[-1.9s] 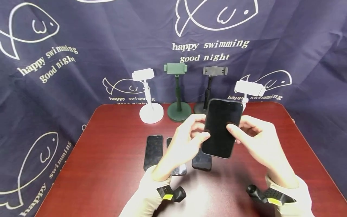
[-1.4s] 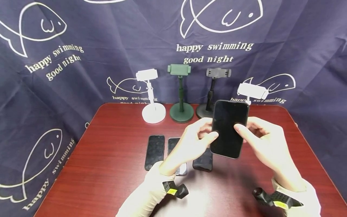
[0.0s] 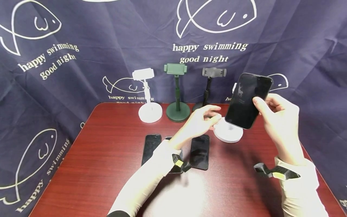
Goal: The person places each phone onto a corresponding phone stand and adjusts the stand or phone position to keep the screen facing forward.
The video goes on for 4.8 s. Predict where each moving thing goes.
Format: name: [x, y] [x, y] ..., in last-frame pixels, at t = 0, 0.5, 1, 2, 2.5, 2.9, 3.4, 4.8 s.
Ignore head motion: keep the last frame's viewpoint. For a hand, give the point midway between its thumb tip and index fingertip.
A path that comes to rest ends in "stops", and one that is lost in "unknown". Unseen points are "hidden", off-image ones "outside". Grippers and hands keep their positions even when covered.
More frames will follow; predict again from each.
black smartphone: [248, 101] [250, 100] [253, 97] [253, 90] [255, 89] [254, 88] [253, 89] [250, 89]
left hand: [225, 114] [230, 103] [234, 98] [242, 87] [246, 86] stops
right hand: [260, 103] [262, 103] [266, 101] [265, 93] [266, 92] [264, 87] [263, 85] [263, 92]

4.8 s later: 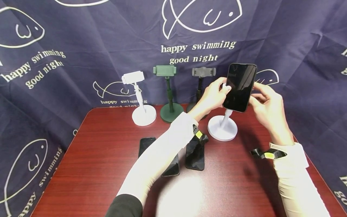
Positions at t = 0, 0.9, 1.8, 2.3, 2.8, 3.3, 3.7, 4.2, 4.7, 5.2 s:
right hand: [252, 89] [255, 89] [258, 89] [258, 91] [259, 92] [258, 93] [260, 93] [260, 93] [257, 94] [257, 94]

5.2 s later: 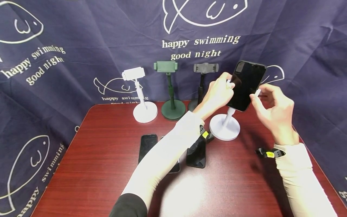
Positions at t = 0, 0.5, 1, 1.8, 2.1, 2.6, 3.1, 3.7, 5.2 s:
right hand: [261, 91] [258, 90] [255, 88] stops

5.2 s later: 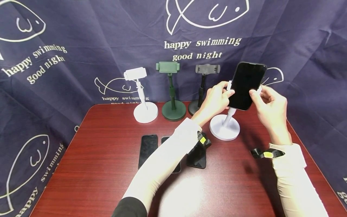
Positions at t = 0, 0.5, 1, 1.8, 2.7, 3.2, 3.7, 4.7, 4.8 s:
left hand: [237, 89] [237, 89] [237, 89] [235, 101] [229, 110] [221, 114] [208, 114] [193, 102] [193, 100]
right hand: [255, 90] [255, 91] [256, 94] [252, 104] [243, 113] [232, 122] [226, 123] [206, 121] [205, 120]

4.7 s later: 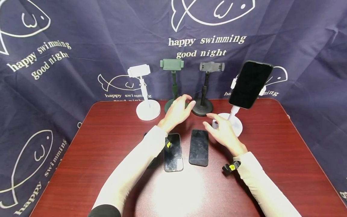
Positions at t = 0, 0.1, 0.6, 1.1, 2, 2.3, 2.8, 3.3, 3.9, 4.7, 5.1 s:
left hand: [196, 100] [197, 98] [202, 81] [206, 69] [208, 61] [208, 68] [208, 78] [210, 84] [212, 86] stops
right hand: [209, 119] [208, 118] [205, 112] [204, 109] [204, 105] stops

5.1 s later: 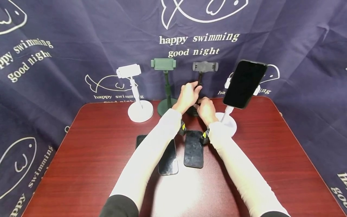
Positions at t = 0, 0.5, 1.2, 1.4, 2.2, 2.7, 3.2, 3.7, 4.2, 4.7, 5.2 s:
black phone stand: [199, 88] [199, 89] [199, 92] [200, 93] [200, 97] [201, 97] [200, 98] stops
left hand: [205, 86] [205, 85] [204, 87] [204, 88] [205, 90] [205, 91] [205, 92] stops
right hand: [198, 105] [198, 105] [199, 108] [199, 109] [199, 111] [200, 112] stops

